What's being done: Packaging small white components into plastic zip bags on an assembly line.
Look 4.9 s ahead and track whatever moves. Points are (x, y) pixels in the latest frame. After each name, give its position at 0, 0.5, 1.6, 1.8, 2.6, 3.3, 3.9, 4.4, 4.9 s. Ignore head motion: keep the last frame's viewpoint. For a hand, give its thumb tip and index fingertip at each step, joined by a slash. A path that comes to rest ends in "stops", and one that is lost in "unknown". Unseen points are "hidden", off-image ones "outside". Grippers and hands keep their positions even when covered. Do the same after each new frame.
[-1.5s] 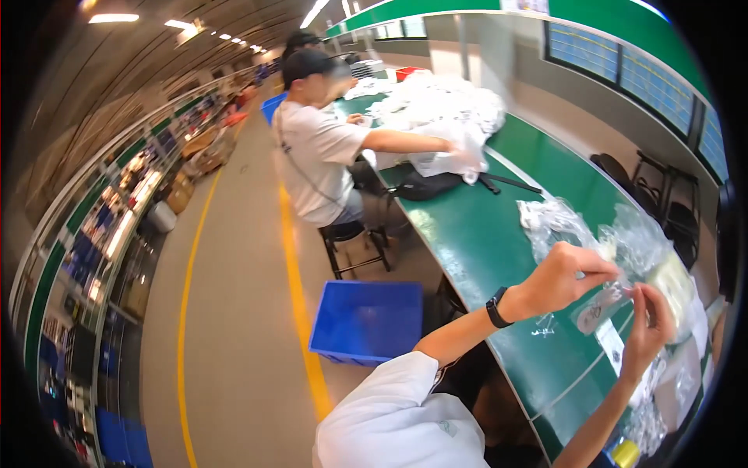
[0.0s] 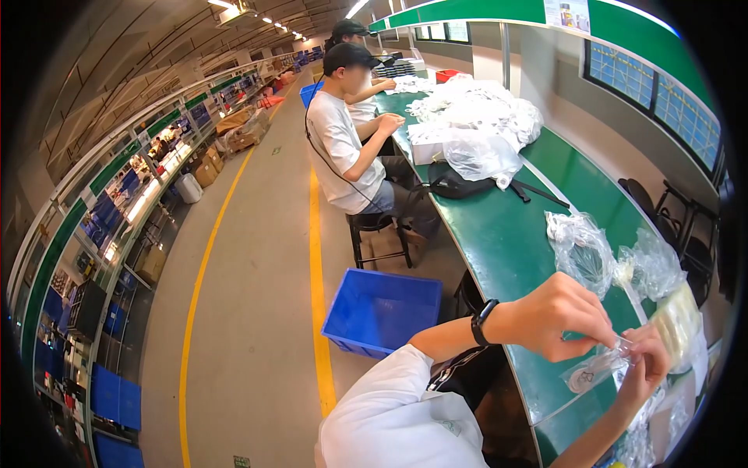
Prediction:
coiled white cable in clear bag: (594, 369) (589, 363) (607, 372) (663, 382) hidden hidden hidden hidden hidden
coiled white cable in clear bag: hidden hidden (670, 403) (660, 408) (638, 419) (618, 392) (615, 341) (602, 335) (592, 362)
left hand: (590, 340)/(604, 345) (603, 340)/(612, 331) (619, 348)/(628, 345) (608, 305)/(616, 306) (586, 320)/(587, 330) (598, 383)/(625, 375) (615, 332)/(616, 336) (603, 316)/(609, 323) (595, 346)/(602, 356)
right hand: (632, 347)/(630, 350) (625, 346)/(628, 341) (622, 367)/(625, 364) (680, 383)/(680, 383) (645, 406)/(648, 404) (625, 361)/(611, 358) (609, 364)/(593, 367) (597, 368)/(617, 352) (581, 375)/(594, 357)

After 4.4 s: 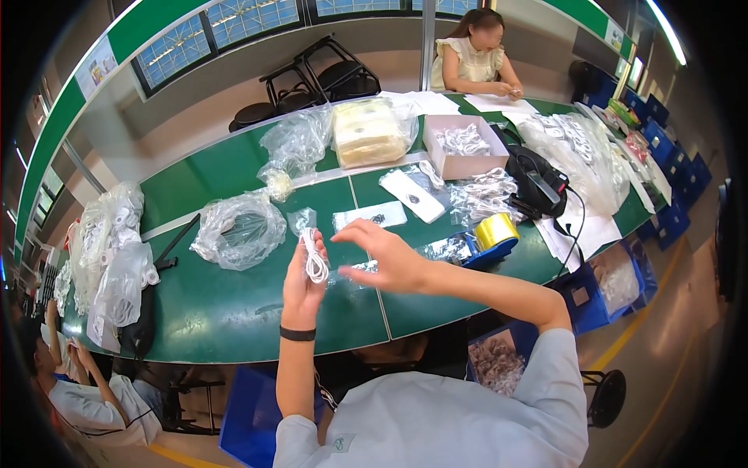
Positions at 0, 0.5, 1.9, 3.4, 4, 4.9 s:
coiled white cable in clear bag: (313, 253) (336, 275) (341, 264) (248, 329) (252, 324) (337, 304)
left hand: (299, 238)/(311, 231) (328, 255)/(341, 250) (327, 241)/(334, 239) (224, 318)/(230, 308) (233, 314)/(240, 305) (305, 300)/(305, 288)
right hand: (345, 270)/(338, 239) (351, 282)/(335, 265) (338, 245)/(336, 233) (311, 266)/(313, 265) (321, 315)/(311, 298) (338, 281)/(331, 276)

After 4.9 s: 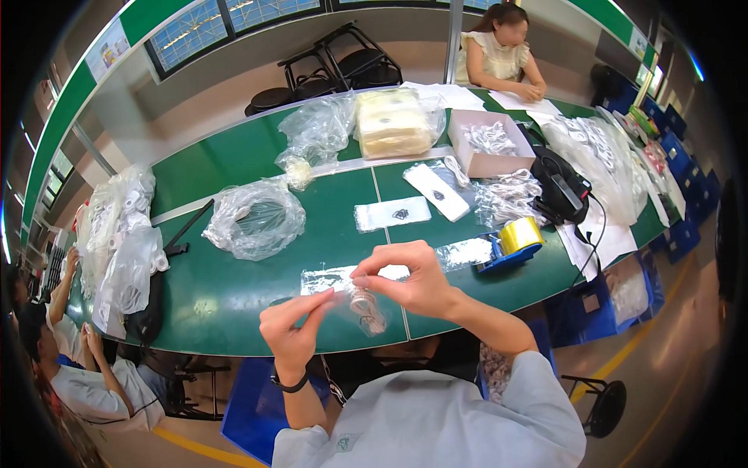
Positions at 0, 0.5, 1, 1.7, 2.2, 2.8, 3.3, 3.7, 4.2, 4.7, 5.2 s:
coiled white cable in clear bag: (363, 308) (373, 332) (389, 343) (381, 338) (379, 318) (402, 299) (445, 243) (484, 136) hidden hidden hidden
coiled white cable in clear bag: (456, 171) (456, 171) (456, 171) (456, 171) (456, 171) (456, 171) (456, 171) (456, 171) (446, 170) (354, 239) (332, 272)
left hand: (326, 299)/(327, 287) (325, 316)/(334, 298) (342, 344)/(361, 338) (343, 343)/(348, 339) (348, 315)/(343, 296) (394, 284)/(399, 269) (379, 259)/(389, 254) (355, 263)/(365, 261) (362, 278)/(371, 270) (336, 232)/(330, 205) (324, 247)/(329, 239)
right hand: (363, 282)/(356, 277) (394, 306)/(378, 297) (419, 318)/(394, 326) (399, 331)/(392, 324) (398, 305)/(392, 291) (423, 275)/(422, 265) (456, 219)/(455, 219) (478, 149)/(479, 148) (452, 171)/(452, 170) (373, 276)/(365, 259) (349, 289)/(353, 240)

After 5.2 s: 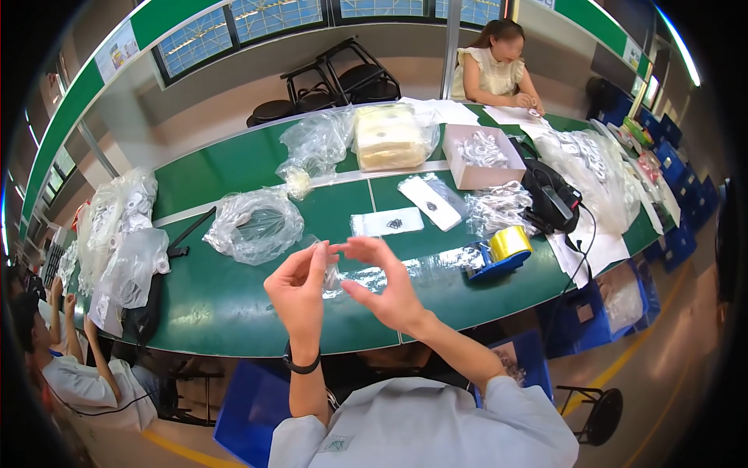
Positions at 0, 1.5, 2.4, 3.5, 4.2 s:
coiled white cable in clear bag: (328, 269) (346, 308) (264, 324) (272, 323) (286, 304)
left hand: (321, 248)/(326, 241) (344, 292)/(345, 285) (251, 310)/(257, 309) (249, 308)/(254, 306) (268, 293)/(272, 290)
right hand: (343, 289)/(349, 243) (355, 285)/(351, 281) (334, 264)/(333, 259) (328, 258)/(321, 261) (329, 280)/(312, 271)

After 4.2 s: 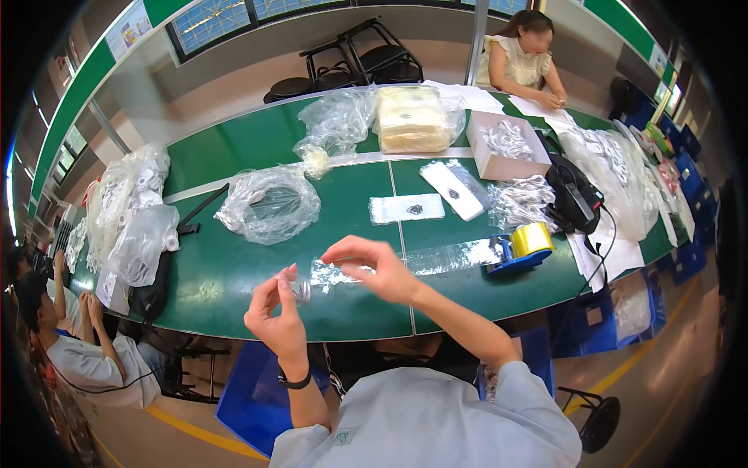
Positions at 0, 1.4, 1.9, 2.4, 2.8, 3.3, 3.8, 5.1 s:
coiled white cable in clear bag: (299, 289) (368, 272) (380, 279) (383, 282) (397, 324) (396, 333) (399, 336) (390, 311)
left hand: (280, 277)/(285, 274) (347, 275)/(345, 261) (353, 279)/(351, 267) (348, 279)/(351, 271) (360, 315)/(364, 317) (361, 325)/(362, 329) (366, 337)/(375, 338) (391, 311)/(393, 292)
right hand: (345, 266)/(328, 255) (386, 263)/(383, 258) (394, 266)/(392, 260) (403, 269)/(397, 261) (425, 301)/(411, 306) (426, 315)/(410, 323) (432, 321)/(415, 328) (414, 312)/(406, 308)

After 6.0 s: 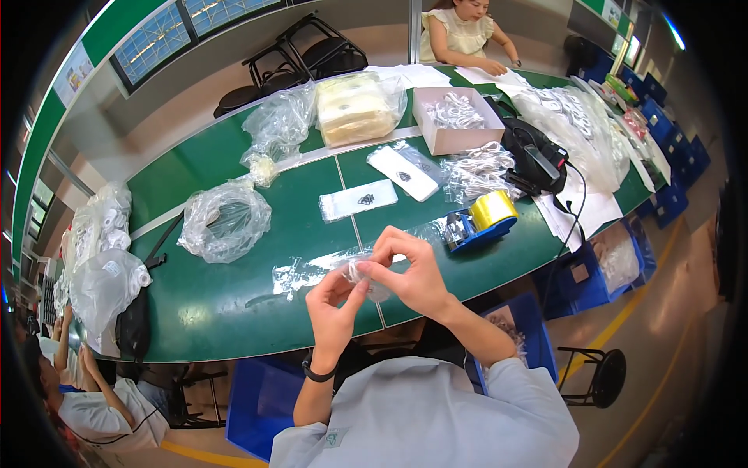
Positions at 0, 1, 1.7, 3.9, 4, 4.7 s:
coiled white cable in clear bag: hidden hidden hidden (354, 307) (330, 309) (336, 286)
left hand: (364, 282)/(360, 266) (359, 280)/(348, 263) (344, 269)/(348, 260) (324, 282)/(350, 266) (310, 286)/(349, 287) (338, 277)/(330, 253)
right hand: (364, 268)/(375, 269) (363, 274)/(357, 262) (371, 262)/(369, 257) (373, 280)/(340, 240) (358, 304)/(316, 251) (334, 271)/(346, 263)

